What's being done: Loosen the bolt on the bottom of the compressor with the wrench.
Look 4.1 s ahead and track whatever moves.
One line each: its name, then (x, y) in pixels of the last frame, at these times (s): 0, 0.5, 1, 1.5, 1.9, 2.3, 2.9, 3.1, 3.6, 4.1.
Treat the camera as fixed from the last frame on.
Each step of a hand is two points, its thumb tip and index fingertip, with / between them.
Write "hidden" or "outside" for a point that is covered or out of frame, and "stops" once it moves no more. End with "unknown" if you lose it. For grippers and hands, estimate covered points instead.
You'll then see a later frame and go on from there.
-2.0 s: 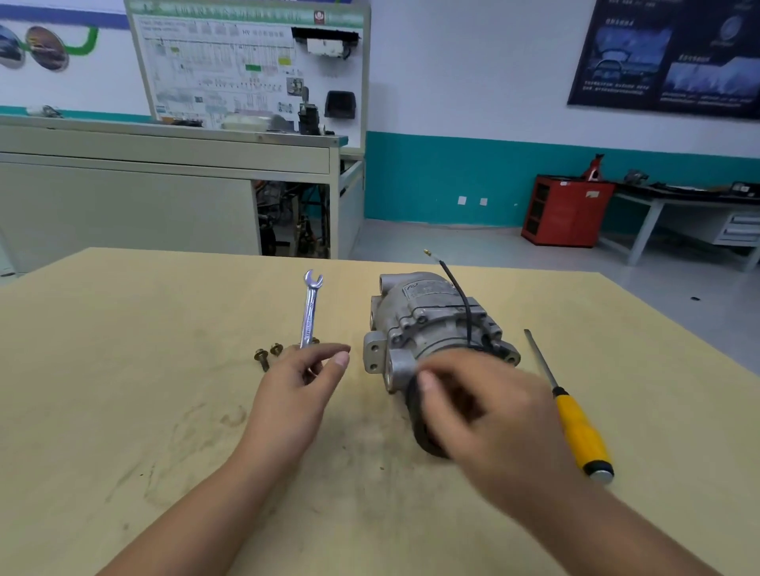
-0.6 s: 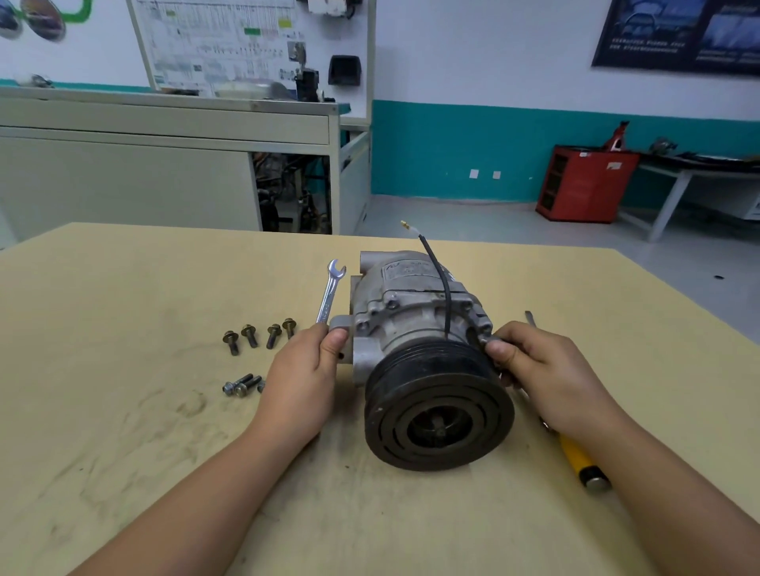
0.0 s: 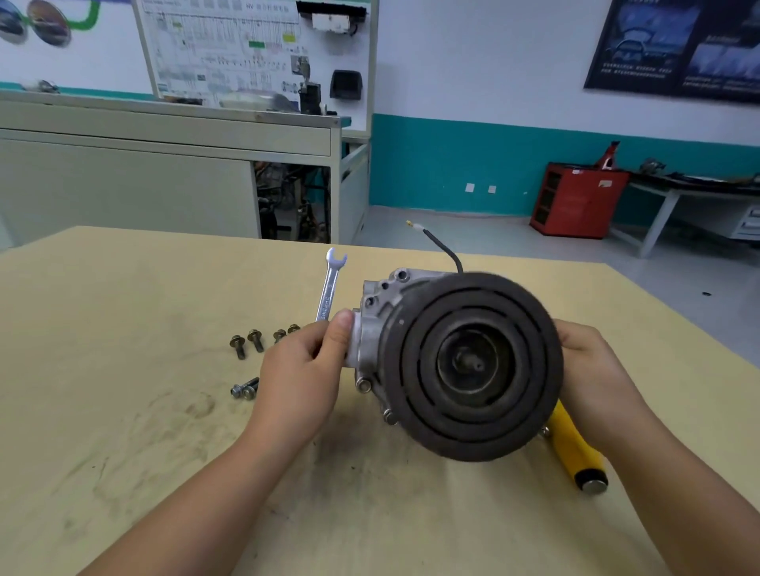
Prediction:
metal compressor with black pulley: (445, 356) (448, 328) (424, 337) (421, 335) (424, 319) (426, 316) (424, 316) (435, 321) (435, 321) (416, 312)
silver open-end wrench: (324, 309) (321, 315) (315, 327) (327, 313) (343, 369) (352, 345) (334, 336) (305, 324) (520, 185) (520, 206)
left hand: (344, 308)/(345, 354) (347, 299)/(339, 357) (336, 315)/(330, 351) (336, 318)/(344, 358) (356, 325)/(370, 352) (381, 339)/(401, 382) (378, 327)/(399, 361) (327, 324)/(355, 393) (434, 159)/(481, 179) (482, 275)/(474, 265)
right hand: (510, 325)/(500, 352) (511, 310)/(544, 338) (491, 295)/(456, 324) (438, 409)/(460, 327) (466, 371)/(465, 348) (455, 383)/(448, 350) (429, 366)/(462, 369) (423, 381)/(453, 383) (537, 140)/(526, 163) (584, 88)/(549, 148)

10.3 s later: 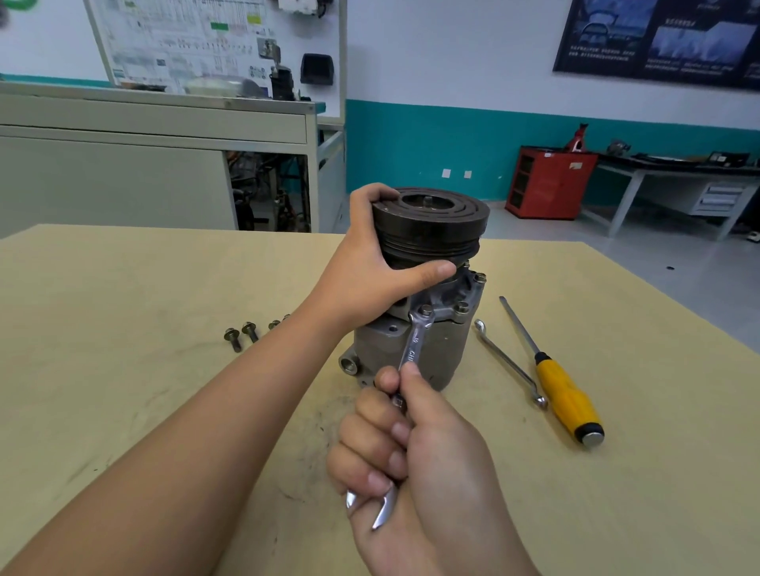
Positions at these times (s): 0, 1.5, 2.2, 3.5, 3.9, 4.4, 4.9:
silver open-end wrench: (405, 374) (427, 381) (483, 379) (545, 360) (536, 359) (524, 324) (528, 304)
left hand: (450, 268)/(397, 198) (424, 276)/(398, 200) (440, 278)/(406, 193) (438, 275)/(391, 175) (433, 280)/(368, 170) (427, 283)/(387, 180) (430, 283)/(393, 181)
right hand: (402, 357)/(391, 386) (421, 342)/(412, 393) (452, 353)/(493, 407) (511, 356)/(538, 396) (500, 340)/(534, 382) (484, 336)/(531, 348) (508, 316)/(537, 313)

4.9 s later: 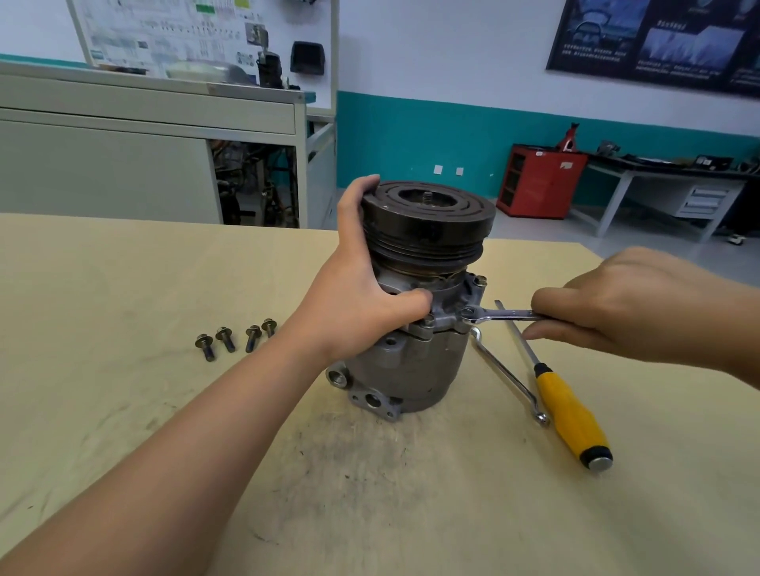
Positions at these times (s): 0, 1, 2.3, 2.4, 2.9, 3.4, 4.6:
silver open-end wrench: (534, 316) (575, 287) (566, 321) (566, 319) (569, 313) (549, 279) (541, 273)
right hand: (513, 330)/(542, 325) (579, 302)/(603, 326) (543, 316)/(595, 372) (542, 316)/(601, 368) (536, 318)/(603, 354) (555, 282)/(554, 292) (546, 265)/(563, 301)

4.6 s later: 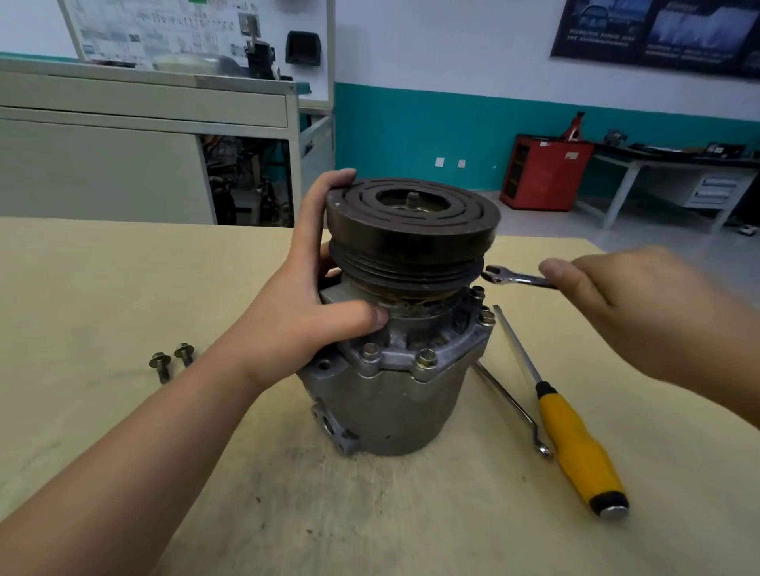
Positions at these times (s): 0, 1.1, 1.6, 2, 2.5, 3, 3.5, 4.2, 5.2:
metal compressor with black pulley: (401, 321) (400, 323) (400, 321) (397, 316) (399, 323) (392, 330) (392, 342) stops
silver open-end wrench: (540, 281) (580, 305) (534, 290) (490, 270) (581, 245) (637, 177) (418, 194) hidden hidden
left hand: (384, 313)/(365, 169) (384, 316)/(368, 174) (382, 318)/(370, 173) (383, 317)/(368, 175) (394, 311)/(364, 167) (397, 305)/(358, 168) (474, 197)/(481, 177) unknown
right hand: (546, 274)/(567, 313) (493, 280)/(564, 327) (519, 293)/(554, 307) (480, 258)/(475, 247) (577, 254)/(556, 232) (587, 213)/(554, 189) (496, 275)/(451, 281) unknown

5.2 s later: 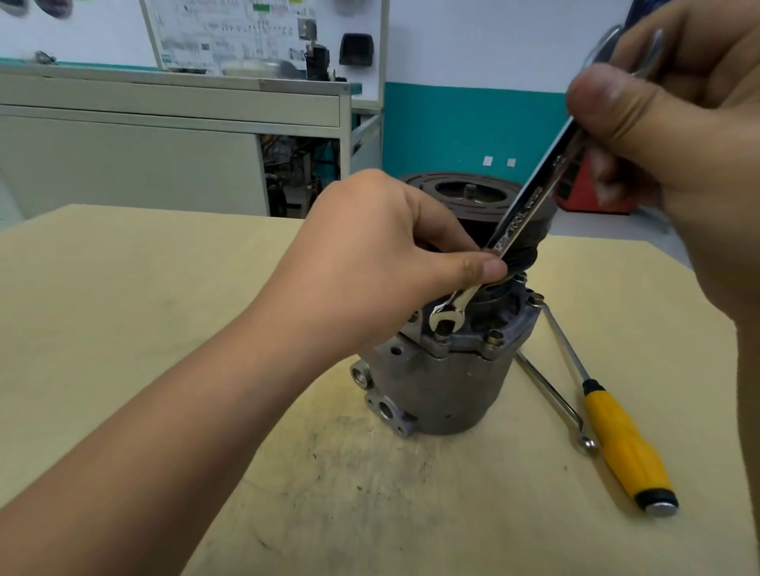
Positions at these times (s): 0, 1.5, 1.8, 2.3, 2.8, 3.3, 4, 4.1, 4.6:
silver open-end wrench: hidden (503, 193) (487, 193) (487, 193) hidden hidden (478, 191) (487, 193) (493, 203)

